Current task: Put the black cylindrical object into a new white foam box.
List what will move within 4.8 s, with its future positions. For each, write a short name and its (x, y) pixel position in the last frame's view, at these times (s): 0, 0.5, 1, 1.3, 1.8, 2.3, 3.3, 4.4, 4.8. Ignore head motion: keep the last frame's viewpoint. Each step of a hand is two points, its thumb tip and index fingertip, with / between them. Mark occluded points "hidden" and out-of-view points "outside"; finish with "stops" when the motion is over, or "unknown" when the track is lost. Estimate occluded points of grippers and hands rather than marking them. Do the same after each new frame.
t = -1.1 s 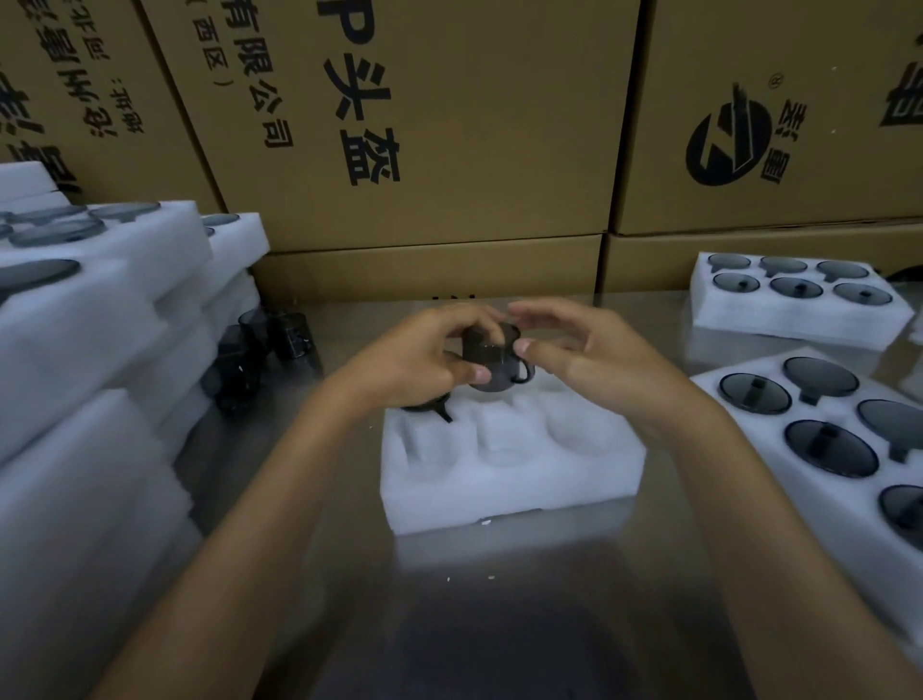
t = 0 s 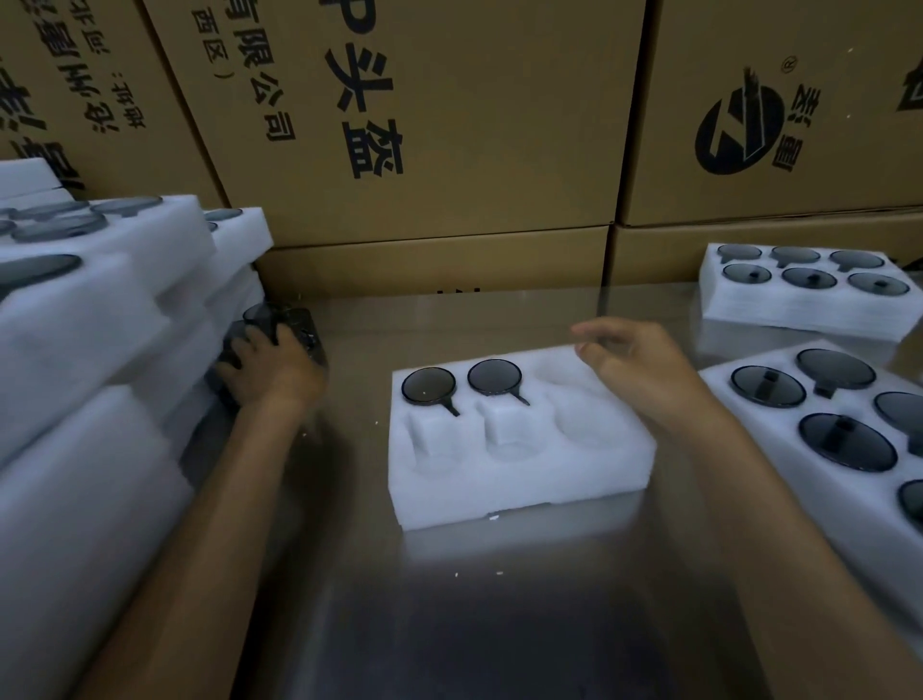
dark translucent cylindrical cup: hidden (259, 326) (456, 277) (568, 272) (577, 346) (579, 368) (560, 367) stops
dark translucent cylindrical cup: (300, 332) (300, 332) (300, 332) (300, 332) (300, 332) (300, 332) (325, 337) (590, 411) (583, 418)
left hand: (315, 365)/(279, 325) (301, 368)/(289, 346) (490, 297)/(452, 242) (581, 294)/(583, 235) (595, 336)/(595, 290) (585, 364)/(593, 360) (330, 332)/(321, 334) (569, 366)/(551, 381) (553, 366)/(546, 364)
right hand: (578, 342)/(566, 328) (574, 344)/(562, 331) (538, 294)/(524, 290) (585, 265)/(582, 289) (595, 314)/(588, 368) (589, 349)/(579, 345) (593, 337)/(579, 348) (607, 381)/(600, 393) (614, 379)/(617, 365)

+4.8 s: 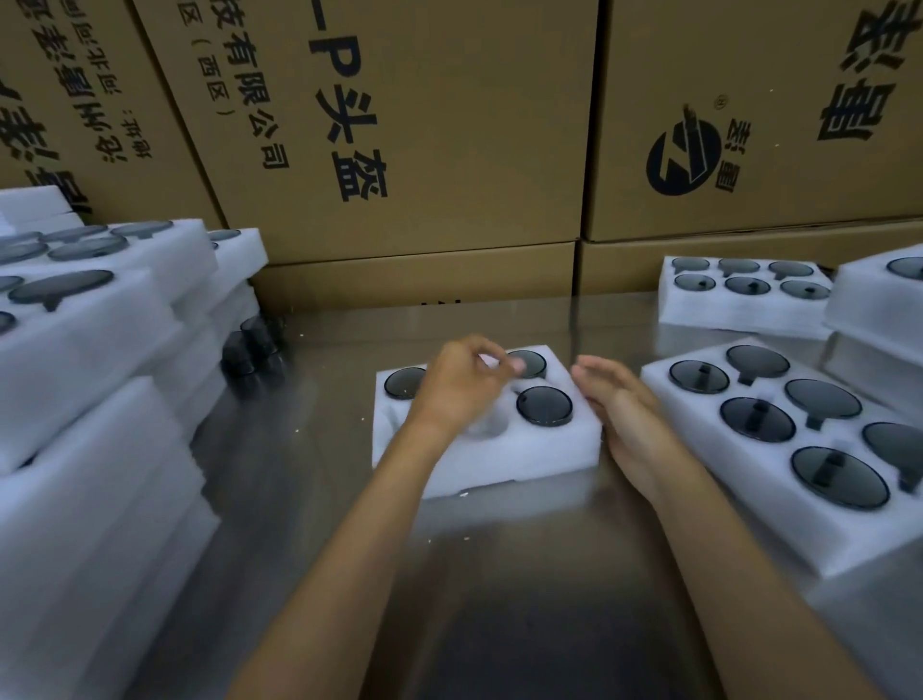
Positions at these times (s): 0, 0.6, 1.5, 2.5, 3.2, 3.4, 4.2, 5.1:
dark translucent cylindrical cup: (238, 358) (241, 356) (358, 370) (467, 406) (475, 418) stops
dark translucent cylindrical cup: (260, 338) (260, 338) (260, 338) (260, 338) (260, 338) (323, 368) (344, 356) (390, 443)
left hand: (515, 362)/(509, 361) (290, 363)/(261, 325) (370, 338)/(380, 310) (430, 380)/(450, 368) (457, 401)/(451, 381) (344, 365)/(339, 328) (359, 347)/(340, 344) (439, 442)/(434, 395)
right hand: (568, 372)/(571, 361) (584, 362)/(571, 362) (562, 342)/(552, 338) (427, 407)/(484, 379) (465, 415)/(469, 392) (479, 369)/(478, 351) (525, 318)/(525, 307) (464, 425)/(419, 423)

